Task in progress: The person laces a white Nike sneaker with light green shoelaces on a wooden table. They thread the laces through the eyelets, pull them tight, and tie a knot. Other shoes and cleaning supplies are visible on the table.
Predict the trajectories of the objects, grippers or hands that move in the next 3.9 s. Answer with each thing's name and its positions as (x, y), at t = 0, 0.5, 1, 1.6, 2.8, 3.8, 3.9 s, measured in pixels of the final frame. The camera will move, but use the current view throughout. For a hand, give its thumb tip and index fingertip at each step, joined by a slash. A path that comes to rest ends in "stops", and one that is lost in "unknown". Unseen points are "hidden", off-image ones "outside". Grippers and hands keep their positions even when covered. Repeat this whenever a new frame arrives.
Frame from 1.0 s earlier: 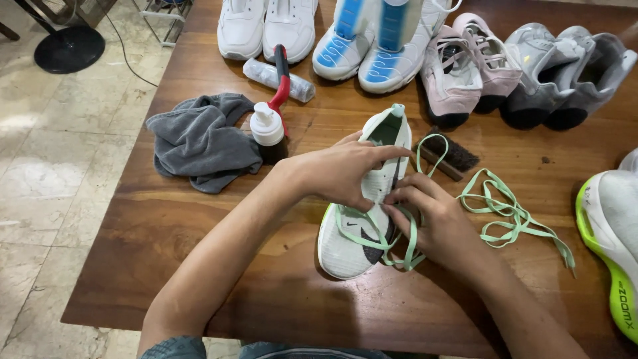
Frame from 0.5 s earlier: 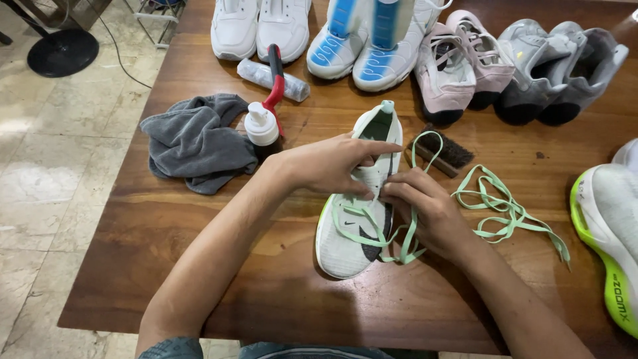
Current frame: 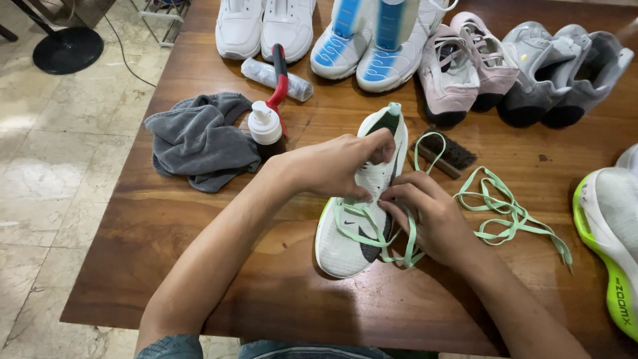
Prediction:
light green shoelace threaded in the sneaker: (385, 225) (381, 220) (384, 212) (384, 202) (378, 204) (378, 211) (379, 211)
left hand: (366, 201)/(389, 158) (368, 201)/(373, 192) (356, 181)/(354, 176) (283, 74)/(288, 76) (265, 29)/(264, 33) (381, 163)/(393, 154) (393, 169)/(388, 166)
right hand: (382, 201)/(386, 193) (377, 212)/(382, 181) (380, 212)/(382, 183) (391, 232)/(395, 195) (390, 213)/(391, 212) (391, 212)/(391, 197) (400, 201)/(395, 178)

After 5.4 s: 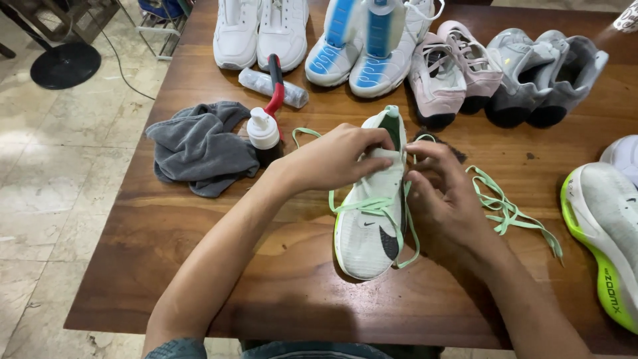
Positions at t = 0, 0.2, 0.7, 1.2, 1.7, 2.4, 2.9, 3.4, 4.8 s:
light green shoelace threaded in the sneaker: (377, 206) (377, 206) (386, 209) (425, 180) (407, 195) (402, 197) (403, 198) (410, 189) (409, 193)
left hand: (392, 162)/(389, 156) (387, 168)/(381, 144) (383, 179)/(377, 179) (390, 171)/(366, 166) (395, 159)/(374, 162) (389, 161)/(390, 154) (393, 159)/(387, 151) (397, 167)/(393, 157) (400, 164)/(392, 156)
right hand: (412, 171)/(408, 147) (399, 191)/(400, 171) (396, 222)/(402, 208) (532, 138)/(536, 134) (383, 216)/(385, 201) (387, 203)/(390, 206) (382, 210)/(383, 202) (377, 214)/(383, 215) (407, 187)/(407, 191)

